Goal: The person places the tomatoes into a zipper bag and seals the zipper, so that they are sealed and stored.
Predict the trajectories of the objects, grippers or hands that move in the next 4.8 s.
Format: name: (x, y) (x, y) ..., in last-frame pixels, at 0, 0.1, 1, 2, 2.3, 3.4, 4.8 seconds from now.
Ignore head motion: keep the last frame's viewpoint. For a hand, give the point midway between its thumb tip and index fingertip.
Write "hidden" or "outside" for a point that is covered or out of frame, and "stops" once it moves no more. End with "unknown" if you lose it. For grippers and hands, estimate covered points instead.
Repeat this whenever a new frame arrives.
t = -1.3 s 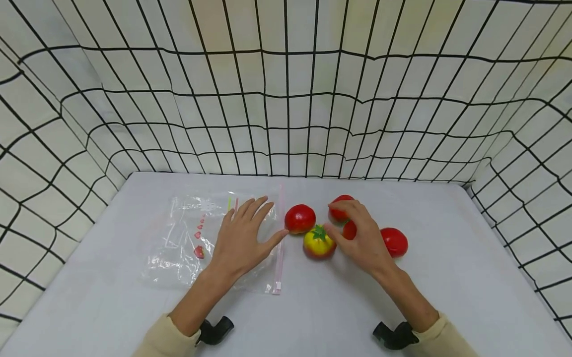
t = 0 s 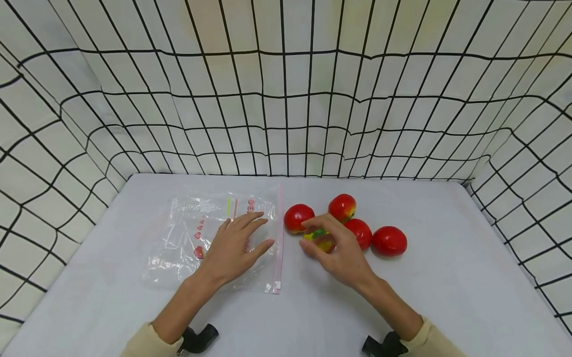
left hand: (260, 231) (259, 231) (256, 244) (253, 254) (251, 253) (248, 249) (244, 237)
right hand: (291, 237) (288, 238) (275, 250) (270, 253) (270, 254) (264, 246) (264, 249)

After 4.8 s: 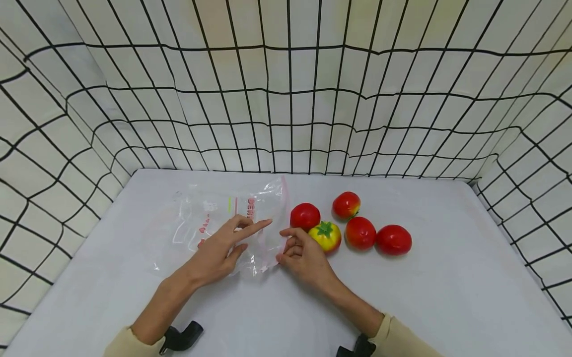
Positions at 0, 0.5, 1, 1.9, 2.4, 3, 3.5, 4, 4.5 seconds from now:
left hand: (248, 234) (244, 240) (247, 237) (237, 235) (241, 237) (237, 236) (234, 233) (232, 228) (236, 231)
right hand: (267, 246) (267, 246) (264, 246) (263, 232) (263, 232) (265, 234) stops

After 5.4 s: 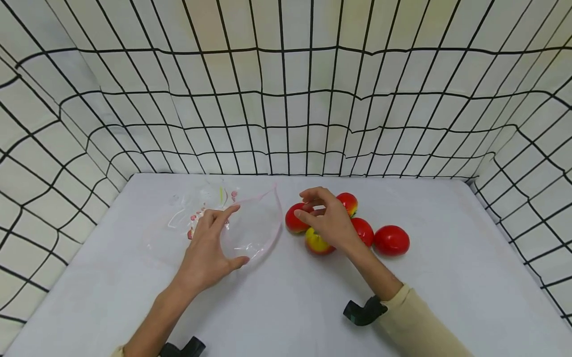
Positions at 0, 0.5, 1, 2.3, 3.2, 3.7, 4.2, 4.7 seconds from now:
red tomato with yellow top: (299, 218) (299, 218) (299, 218) (300, 210) (293, 204) (287, 208) (279, 215) (272, 218)
right hand: (288, 205) (291, 204) (290, 207) (294, 206) (288, 202) (283, 205) (275, 212) (268, 217)

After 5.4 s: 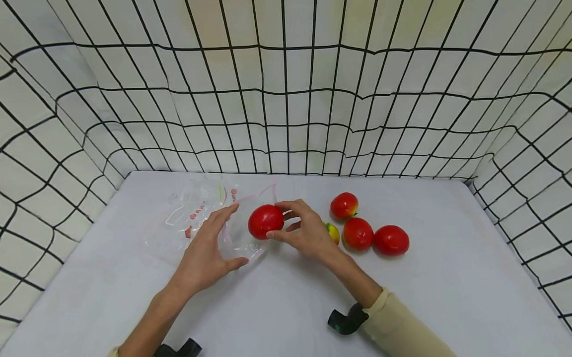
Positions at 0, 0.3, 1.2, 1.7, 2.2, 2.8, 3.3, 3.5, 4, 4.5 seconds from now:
red tomato with yellow top: (266, 222) (264, 221) (260, 218) (232, 213) stops
right hand: (261, 219) (260, 219) (256, 216) (258, 215) (262, 213) (271, 213) (280, 212) (282, 211) (293, 213) (300, 217)

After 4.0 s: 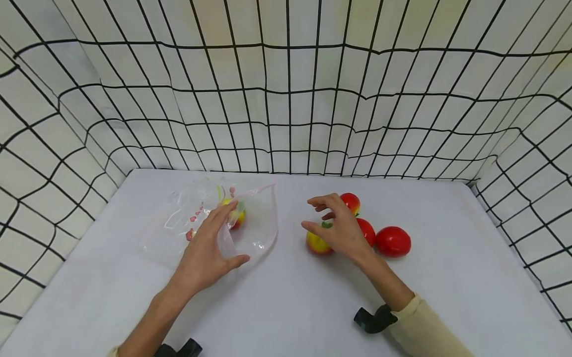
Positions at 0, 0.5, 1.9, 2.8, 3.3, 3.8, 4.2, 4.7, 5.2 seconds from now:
yellow-red tomato with green stem: (322, 239) (322, 239) (325, 237) (313, 229) (308, 222) (299, 214) (293, 216) (289, 217) (283, 218)
right hand: (295, 213) (302, 217) (310, 234) (302, 232) (296, 224) (290, 216) (287, 213) (283, 219) (278, 220)

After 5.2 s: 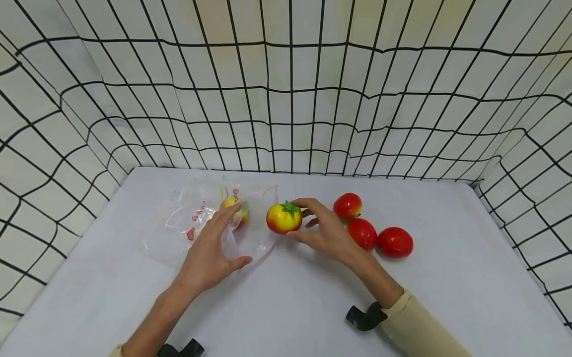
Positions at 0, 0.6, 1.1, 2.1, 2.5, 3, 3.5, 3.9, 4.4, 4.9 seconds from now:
yellow-red tomato with green stem: (284, 218) (278, 219) (274, 218) (268, 218) (258, 222) stops
right hand: (279, 219) (274, 220) (271, 219) (263, 217) (263, 219) (265, 218) (273, 216) (281, 213) (290, 214) (297, 214)

